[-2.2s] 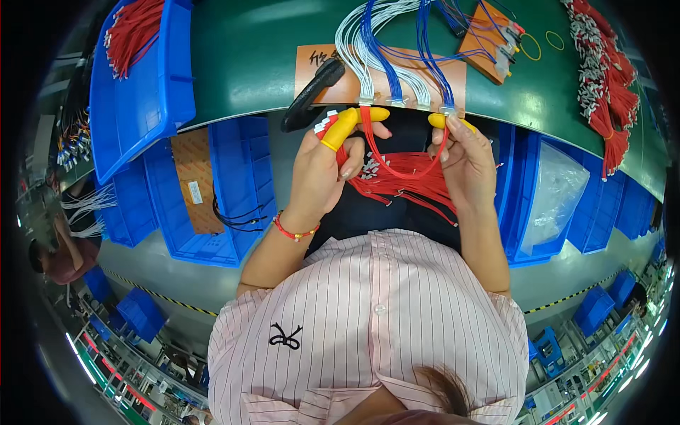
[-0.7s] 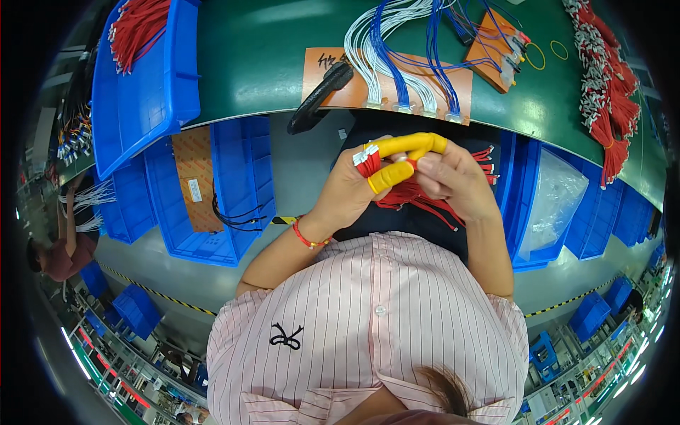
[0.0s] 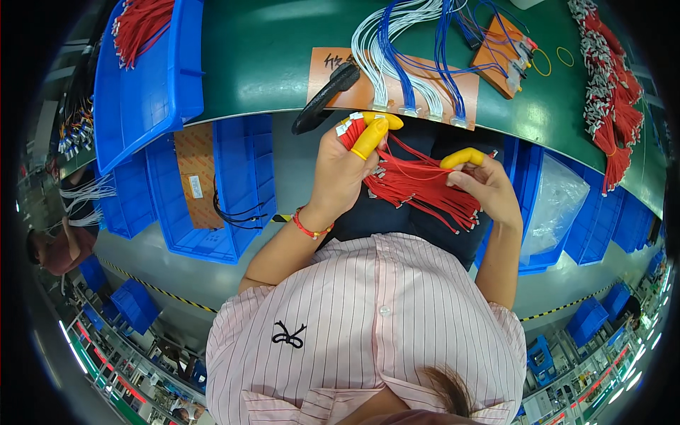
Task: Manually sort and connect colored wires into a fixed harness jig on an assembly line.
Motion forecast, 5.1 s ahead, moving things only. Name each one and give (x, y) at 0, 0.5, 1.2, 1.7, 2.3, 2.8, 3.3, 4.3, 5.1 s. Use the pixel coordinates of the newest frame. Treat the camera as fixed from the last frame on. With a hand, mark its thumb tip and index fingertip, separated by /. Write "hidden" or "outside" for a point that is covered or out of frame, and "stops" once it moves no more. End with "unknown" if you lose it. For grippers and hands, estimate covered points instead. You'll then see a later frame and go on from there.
bunch of red cables with white connectors: (352, 133) (345, 130) (337, 130) (338, 129) (340, 130) (365, 148) (363, 151) (332, 133) (338, 133)
red cable with white connectors: (414, 170) (429, 164) (408, 184) (409, 187) (409, 190) (400, 185) (374, 131) hidden hidden
red cable with white connectors: hidden hidden hidden hidden hidden hidden (427, 154) (408, 187) (409, 193)
red cable with white connectors: hidden hidden hidden hidden hidden hidden hidden (497, 161) (442, 162)
left hand: (377, 124)/(392, 133) (376, 122)/(388, 128) (360, 122)/(381, 132) (363, 125)/(383, 133) (363, 122)/(384, 132) (401, 151)/(409, 150) (409, 157)/(409, 149) (360, 124)/(382, 127) (358, 124)/(383, 137)
right hand: (452, 175)/(447, 165) (534, 181)/(501, 166) (457, 137)/(441, 136) (461, 133)/(446, 137) (463, 132)/(447, 139) (451, 151)/(441, 142) (438, 169)/(432, 143) (465, 136)/(451, 135) (469, 134)/(451, 132)

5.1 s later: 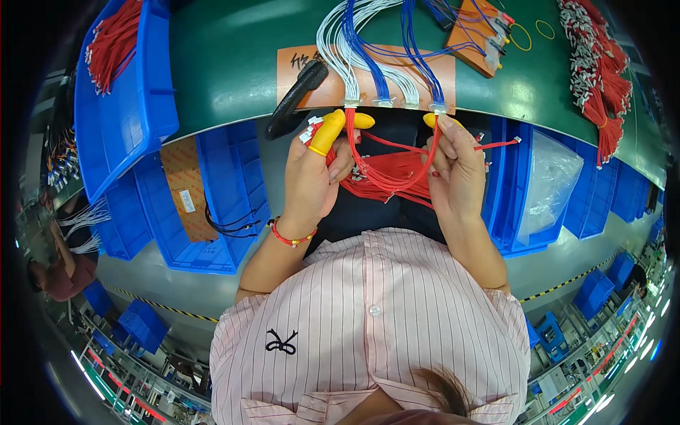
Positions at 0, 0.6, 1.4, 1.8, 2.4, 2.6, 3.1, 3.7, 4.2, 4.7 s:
bunch of red cables with white connectors: (313, 134) (322, 130) (321, 154) (324, 149) (323, 134) (324, 132) (314, 126) (316, 131) (330, 122) (335, 155)
red cable with white connectors: (425, 151) (420, 148) (443, 151) (407, 164) (397, 151) (392, 166) (398, 179) (397, 174) (402, 172) hidden
left hand: (332, 123)/(360, 133) (339, 114)/(367, 124) (339, 143)/(363, 154) (346, 137)/(378, 133) (351, 119)/(368, 121) (351, 118)/(367, 118) (335, 116)/(364, 115) (332, 119)/(364, 117) (347, 110)/(372, 123) (362, 152)/(382, 148)
right hand: (449, 119)/(431, 119) (449, 118)/(432, 122) (499, 141)/(477, 173) (466, 132)/(450, 168) (443, 143)/(434, 129) (427, 145)/(425, 129) (436, 129)/(432, 124) (447, 121)/(429, 114) (386, 164)/(389, 153) (404, 149)/(404, 141)

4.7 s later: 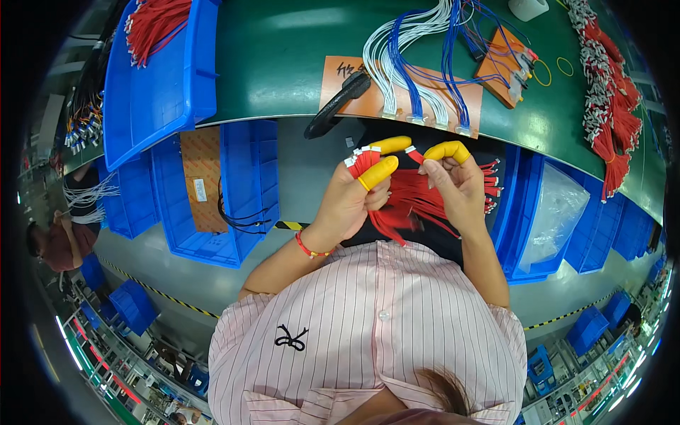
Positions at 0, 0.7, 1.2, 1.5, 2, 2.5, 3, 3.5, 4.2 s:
bunch of red cables with white connectors: (363, 163) (357, 137) (355, 130) (345, 139) (346, 139) (362, 130) (380, 159) (373, 161) (359, 138)
red cable with white connectors: (420, 159) (430, 172) (418, 184) (416, 188) (419, 193) (422, 189) (433, 189) hidden hidden
red cable with white connectors: hidden hidden hidden hidden hidden hidden hidden (416, 164) (418, 186)
left hand: (389, 162)/(407, 162) (384, 135)/(394, 137) (379, 125)/(399, 129) (362, 130)/(390, 132) (366, 136)/(392, 138) (379, 117)/(404, 126) (395, 151)/(410, 179) (399, 152)/(417, 150) (385, 130)/(397, 137)
right hand: (426, 165)/(427, 158) (484, 175)/(477, 165) (463, 146)/(448, 142) (463, 143)/(450, 140) (470, 142)/(454, 141) (425, 173)/(425, 164) (427, 169)/(429, 162) (422, 172)/(424, 160) (467, 166)/(455, 159)

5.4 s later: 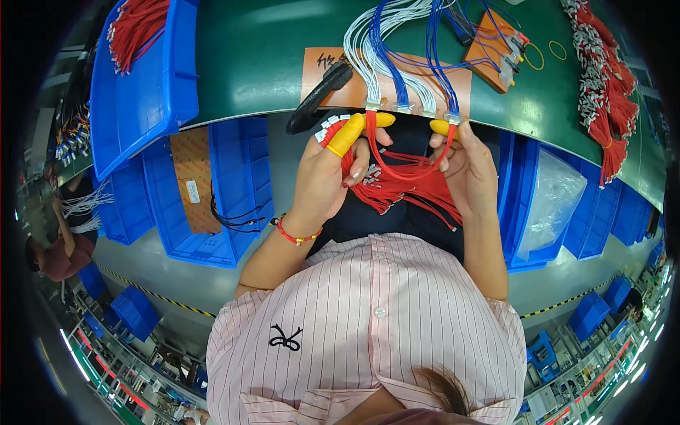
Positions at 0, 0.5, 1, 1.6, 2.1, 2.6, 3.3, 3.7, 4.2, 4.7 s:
bunch of red cables with white connectors: (333, 133) (350, 123) (352, 157) (345, 131) (338, 125) (337, 130) (337, 130) (338, 130) (332, 131) (351, 124)
red cable with white connectors: hidden hidden (414, 149) (425, 158) (409, 181) (410, 175) (409, 174) (410, 176) (412, 171) (416, 178)
left hand: (352, 121)/(382, 125) (370, 112)/(394, 123) (379, 153)/(394, 151) (370, 121)/(387, 126) (362, 118)/(384, 122) (357, 122)/(380, 129) (359, 121)/(381, 130) (359, 123)/(380, 129) (352, 122)/(376, 121) (371, 115)/(397, 124)
right hand: (465, 127)/(440, 128) (406, 157)/(411, 148) (417, 157)/(420, 149) (472, 157)/(467, 149) (463, 145)/(446, 137) (445, 142)/(442, 138) (446, 138)/(451, 138) (451, 132)/(442, 130) (470, 128)/(445, 129) (461, 129)/(445, 128)

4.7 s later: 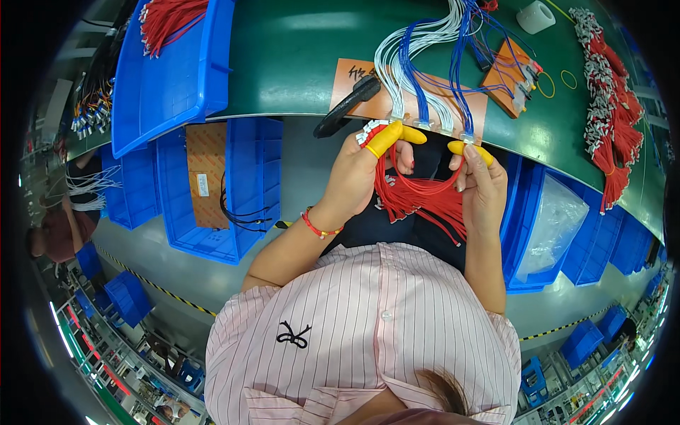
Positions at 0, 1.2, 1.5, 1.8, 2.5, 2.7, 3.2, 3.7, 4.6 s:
right hand: (472, 148)/(457, 146) (471, 147)/(449, 147) (470, 146)/(450, 148) (465, 158)/(445, 159) (471, 148)/(451, 149) (469, 150)/(451, 149) (471, 149)/(451, 148) (472, 149)/(452, 148) (470, 139)/(449, 141)

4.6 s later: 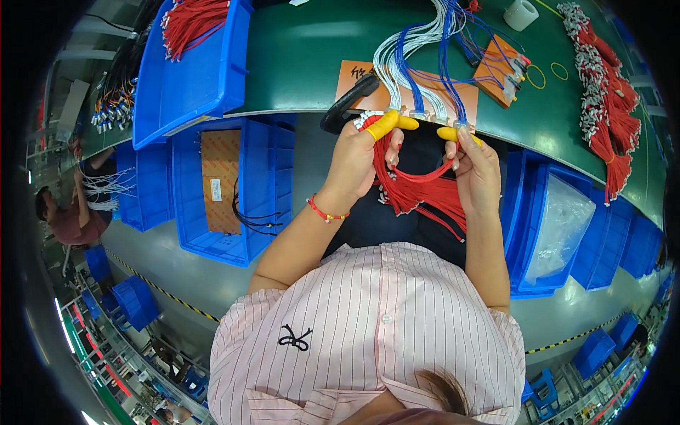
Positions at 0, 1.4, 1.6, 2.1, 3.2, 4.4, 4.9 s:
bunch of red cables with white connectors: (370, 124) (203, 38) (214, 28) stops
red cable with white connectors: hidden hidden hidden (411, 168) (424, 184) (409, 198) (360, 215)
left hand: (389, 114)/(408, 125) outside (239, 56)/(245, 42) (394, 149)/(409, 146) (385, 121)/(406, 127) (374, 128)/(397, 144) (400, 160)/(407, 148)
right hand: (465, 130)/(447, 134) (416, 184)/(422, 168) (427, 178)/(429, 171) (413, 181)/(412, 171) (466, 139)/(448, 144) (445, 165)/(433, 163) (423, 168)/(428, 161)

